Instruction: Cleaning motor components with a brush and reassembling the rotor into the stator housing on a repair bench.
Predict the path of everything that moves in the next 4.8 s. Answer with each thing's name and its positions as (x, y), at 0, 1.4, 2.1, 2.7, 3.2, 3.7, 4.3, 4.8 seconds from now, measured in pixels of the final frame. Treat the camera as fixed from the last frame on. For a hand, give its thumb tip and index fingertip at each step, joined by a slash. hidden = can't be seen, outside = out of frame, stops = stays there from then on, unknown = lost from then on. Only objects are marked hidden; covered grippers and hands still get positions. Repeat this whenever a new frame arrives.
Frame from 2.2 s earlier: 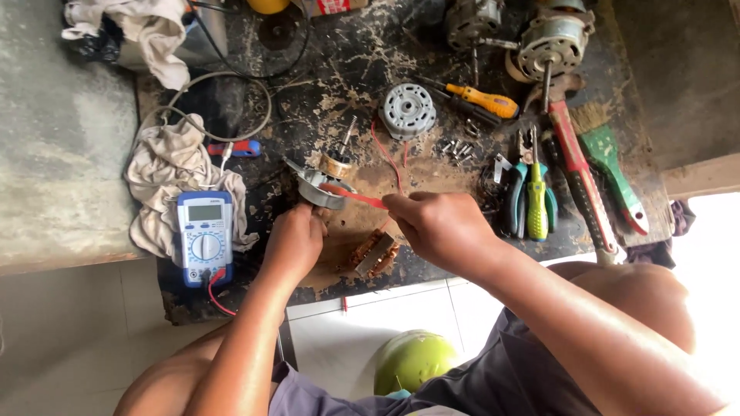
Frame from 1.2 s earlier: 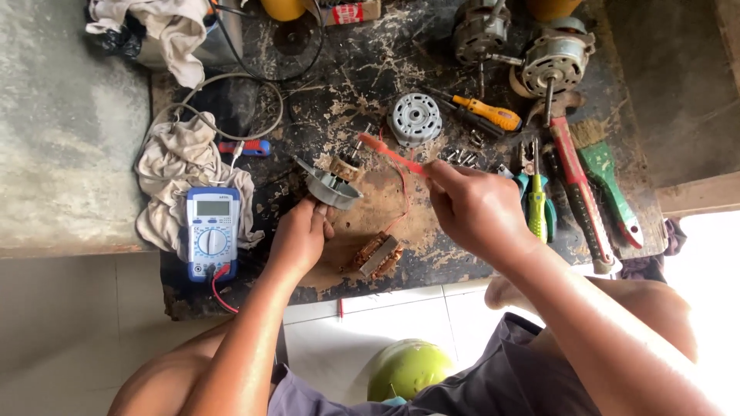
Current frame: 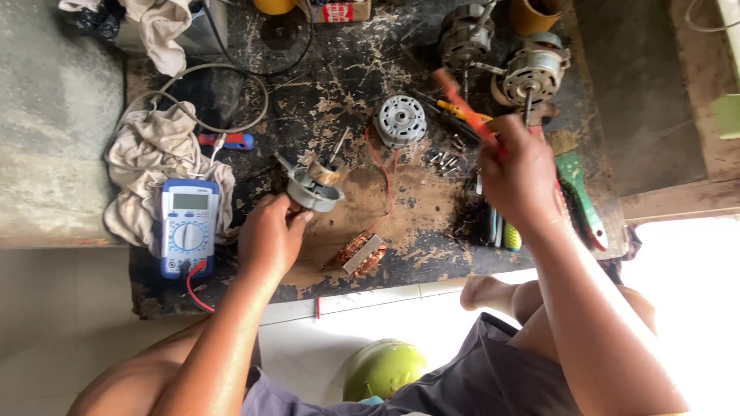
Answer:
red toothbrush: (469, 114) (547, 167) stops
left hand: (308, 218)/(297, 213) (306, 224)/(288, 208) (323, 223)/(304, 166) (318, 224)/(307, 163) (316, 222)/(308, 161) (318, 223)/(308, 160) stops
right hand: (483, 147)/(483, 130) (488, 176)/(481, 162) (383, 184)/(380, 162) (361, 191)/(359, 187) (359, 196)/(360, 187) (372, 191)/(377, 187) (370, 187)/(373, 200) (365, 197)/(366, 194)

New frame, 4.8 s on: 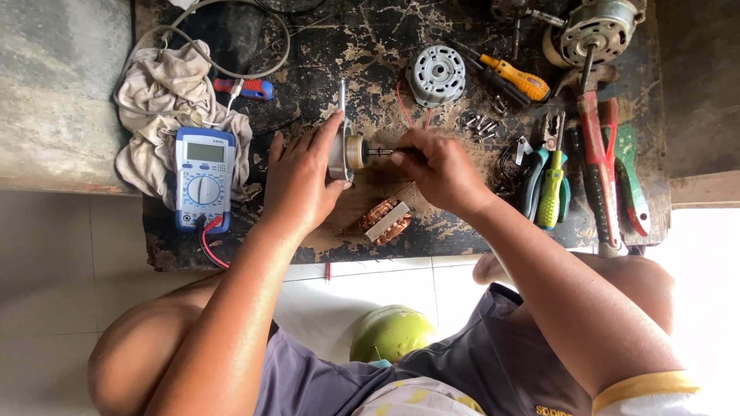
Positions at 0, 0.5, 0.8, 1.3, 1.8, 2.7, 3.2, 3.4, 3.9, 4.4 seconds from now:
grey motor end housing with rotor and shaft: (348, 153) (348, 152) (349, 152) (354, 153) (359, 156) (323, 155) (319, 162) (324, 161) (326, 170) (345, 183)
copper-wound stator: (386, 221) (386, 221) (386, 221) (386, 221) (386, 221) (386, 221) (383, 221) (388, 210) (451, 145) (422, 176)
left hand: (343, 185)/(339, 109) (343, 185)/(341, 111) (346, 187)/(343, 114) (356, 189)/(348, 123) (368, 193)/(355, 127) (336, 188)/(312, 129) (333, 195)/(305, 134) (334, 197)/(310, 136) (333, 201)/(318, 145) (347, 215)/(341, 155)
right hand: (396, 161)/(397, 157) (394, 159)/(395, 152) (397, 157)/(397, 156) (401, 153)/(403, 151) (409, 147)/(413, 160) (413, 162)/(412, 158) (363, 256)/(390, 191) (381, 232)/(391, 180) (449, 177)/(472, 115) (425, 208)/(423, 149)

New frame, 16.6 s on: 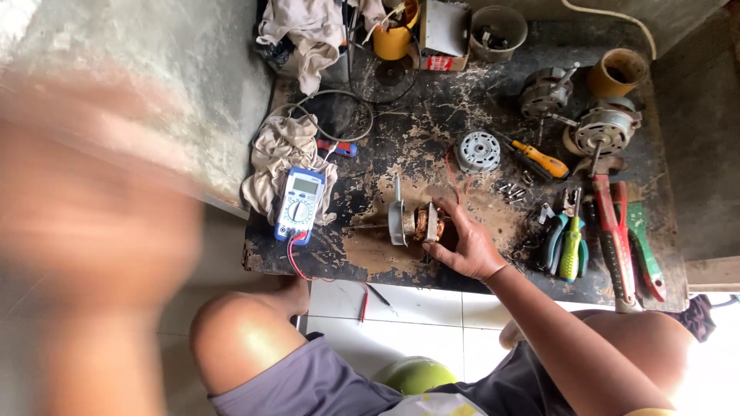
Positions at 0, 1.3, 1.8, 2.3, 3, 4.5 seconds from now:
grey motor end housing with rotor and shaft: (399, 223) (399, 217) (403, 222) (406, 221) (404, 218) (414, 212)
copper-wound stator: (429, 224) (432, 215) (432, 215) (442, 217) (495, 174) (451, 190)
left hand: (151, 139)/(102, 96) (404, 241)/(399, 191) (420, 254)/(404, 197) (424, 253)/(409, 199) (419, 246)/(403, 201) (434, 230)/(415, 198)
right hand: (429, 247)/(440, 199) (432, 239)/(436, 187) (429, 234)/(439, 191) (443, 256)/(442, 179) (490, 206)/(504, 156) (463, 200)/(476, 180)

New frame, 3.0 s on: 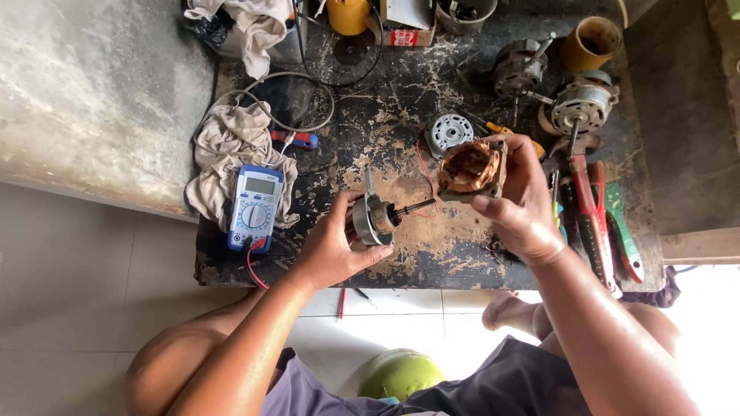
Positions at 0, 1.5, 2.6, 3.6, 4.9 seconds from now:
grey motor end housing with rotor and shaft: (373, 220) (385, 212) (372, 214) (376, 228) (381, 234)
copper-wound stator: (472, 169) (423, 187) (398, 200) (401, 222) (399, 230)
left hand: (391, 252)/(371, 201) (406, 234)/(385, 197) (390, 245)/(363, 194) (392, 257)/(375, 205) (394, 267)/(382, 209)
right hand: (467, 207)/(480, 147) (438, 199)/(450, 173) (418, 214)/(421, 212) (411, 255)/(410, 198) (401, 258)/(397, 204)

